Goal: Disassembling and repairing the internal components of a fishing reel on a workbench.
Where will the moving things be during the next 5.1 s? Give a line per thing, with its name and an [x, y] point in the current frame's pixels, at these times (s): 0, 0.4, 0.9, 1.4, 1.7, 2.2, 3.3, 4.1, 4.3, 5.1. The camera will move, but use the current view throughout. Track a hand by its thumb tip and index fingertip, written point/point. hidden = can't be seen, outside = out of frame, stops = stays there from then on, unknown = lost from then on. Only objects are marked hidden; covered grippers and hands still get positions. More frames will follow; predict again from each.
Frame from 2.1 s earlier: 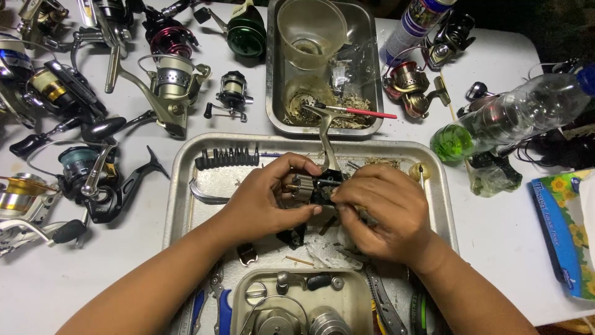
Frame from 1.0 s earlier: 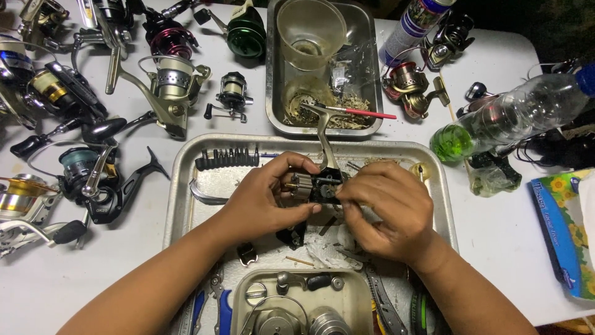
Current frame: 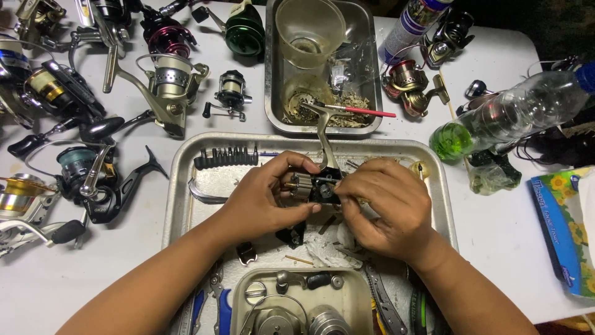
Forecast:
right hand: [346, 196]/[336, 192] [339, 207]/[329, 203] [348, 194]/[337, 189] [345, 194]/[336, 191] [343, 196]/[334, 195] [349, 194]/[338, 188] [349, 192]/[339, 190] [345, 200]/[334, 197] [349, 198]/[338, 193] [342, 197]/[333, 196]

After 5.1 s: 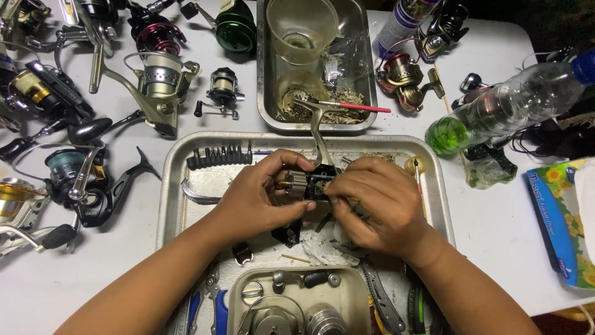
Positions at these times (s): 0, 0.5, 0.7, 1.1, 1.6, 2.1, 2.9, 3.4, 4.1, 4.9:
thin wooden stick: [349, 199] [350, 200] [354, 195] [351, 199] [352, 198] [352, 200] [362, 187] stops
left hand: [310, 209]/[309, 169] [309, 211]/[309, 171] [311, 210]/[310, 170] [309, 210]/[310, 170] [309, 210]/[310, 171] [310, 212]/[310, 172] [303, 202]/[299, 160] stops
right hand: [336, 195]/[327, 194] [339, 201]/[329, 196] [339, 195]/[331, 193] [337, 197]/[329, 196] [339, 198]/[330, 193] [340, 198]/[329, 195] [355, 189]/[343, 183] [347, 185]/[340, 183] [351, 192]/[344, 185] [349, 187]/[341, 183]

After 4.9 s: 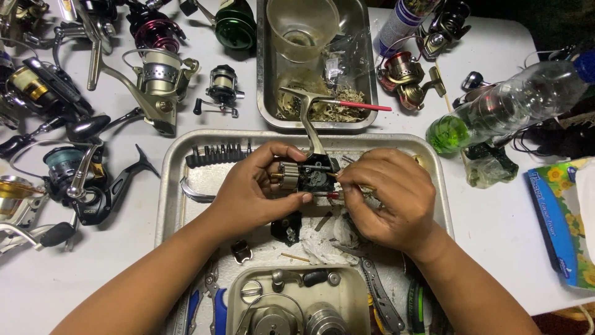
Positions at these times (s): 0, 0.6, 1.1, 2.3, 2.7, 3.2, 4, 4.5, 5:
thin wooden stick: [359, 185] [359, 187] [359, 188] [349, 203] [347, 202] [353, 194] [348, 204] [356, 194] [350, 200]
left hand: [301, 197]/[298, 156] [300, 195]/[296, 156] [300, 197]/[295, 156] [306, 203]/[304, 161] [307, 202]/[304, 163] stops
right hand: [349, 185]/[341, 182] [348, 186]/[339, 183] [349, 188]/[341, 183] [333, 203]/[327, 200] [333, 198]/[323, 196] [340, 191]/[331, 185] [333, 200]/[324, 199] [344, 195]/[332, 187] [336, 197]/[327, 193]

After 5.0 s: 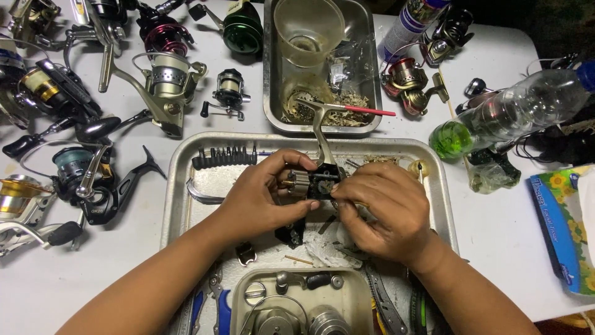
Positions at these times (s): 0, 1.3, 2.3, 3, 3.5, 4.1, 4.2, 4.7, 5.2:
thin wooden stick: [356, 203] [358, 199] [370, 194] [363, 199] [364, 193] [365, 195] [364, 198] [364, 192] [365, 192]
left hand: [312, 209]/[311, 170] [314, 209]/[313, 171] [309, 205]/[308, 165] [307, 200]/[303, 159] [309, 202]/[306, 161] [306, 199]/[302, 158] [306, 198]/[302, 157] [308, 201]/[304, 160] [310, 204]/[307, 165]
right hand: [342, 200]/[333, 196] [343, 198]/[335, 192] [361, 196]/[350, 188] [349, 198]/[343, 197] [354, 189]/[346, 189] [355, 195]/[345, 190] [351, 201]/[342, 195] [351, 191]/[344, 188] [353, 185]/[345, 186]

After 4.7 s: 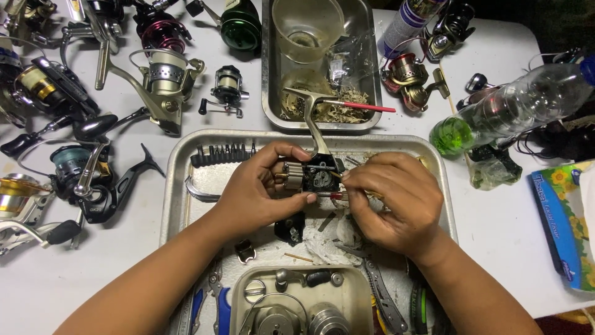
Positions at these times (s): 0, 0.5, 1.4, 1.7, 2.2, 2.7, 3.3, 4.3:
thin wooden stick: [363, 189] [364, 189] [371, 191] [358, 200] [352, 203] [356, 194] [353, 201] [354, 201]
left hand: [307, 198]/[303, 157] [309, 201]/[305, 162] [306, 198]/[303, 158] [312, 204]/[310, 164] [313, 204]/[311, 164] [313, 207]/[313, 168] stops
right hand: [351, 188]/[343, 185] [353, 182]/[344, 183] [360, 190]/[353, 185] [348, 200]/[336, 194] [336, 200]/[329, 198] [343, 191]/[333, 187] [339, 199]/[329, 195] [340, 198]/[330, 195]

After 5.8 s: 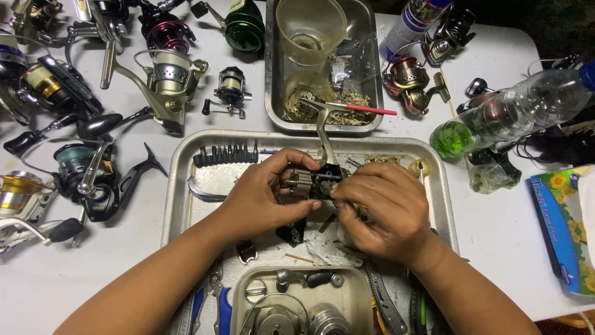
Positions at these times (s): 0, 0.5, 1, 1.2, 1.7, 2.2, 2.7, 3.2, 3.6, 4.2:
opened black and silver reel body: [322, 181] [322, 181] [322, 177] [320, 177] [316, 172] stops
thin wooden stick: [356, 204] [362, 195] [372, 193] [393, 181] [383, 182] [371, 185] stops
left hand: [315, 209]/[314, 171] [315, 208]/[315, 169] [313, 204]/[310, 163] [315, 198]/[307, 164] [315, 195]/[306, 160] stops
right hand: [343, 201]/[332, 197] [350, 194]/[340, 187] [365, 196]/[358, 191] [387, 178]/[382, 180] [377, 182]/[370, 179] [361, 185]/[356, 182] [361, 180]/[358, 179] [361, 181]/[358, 179] stops

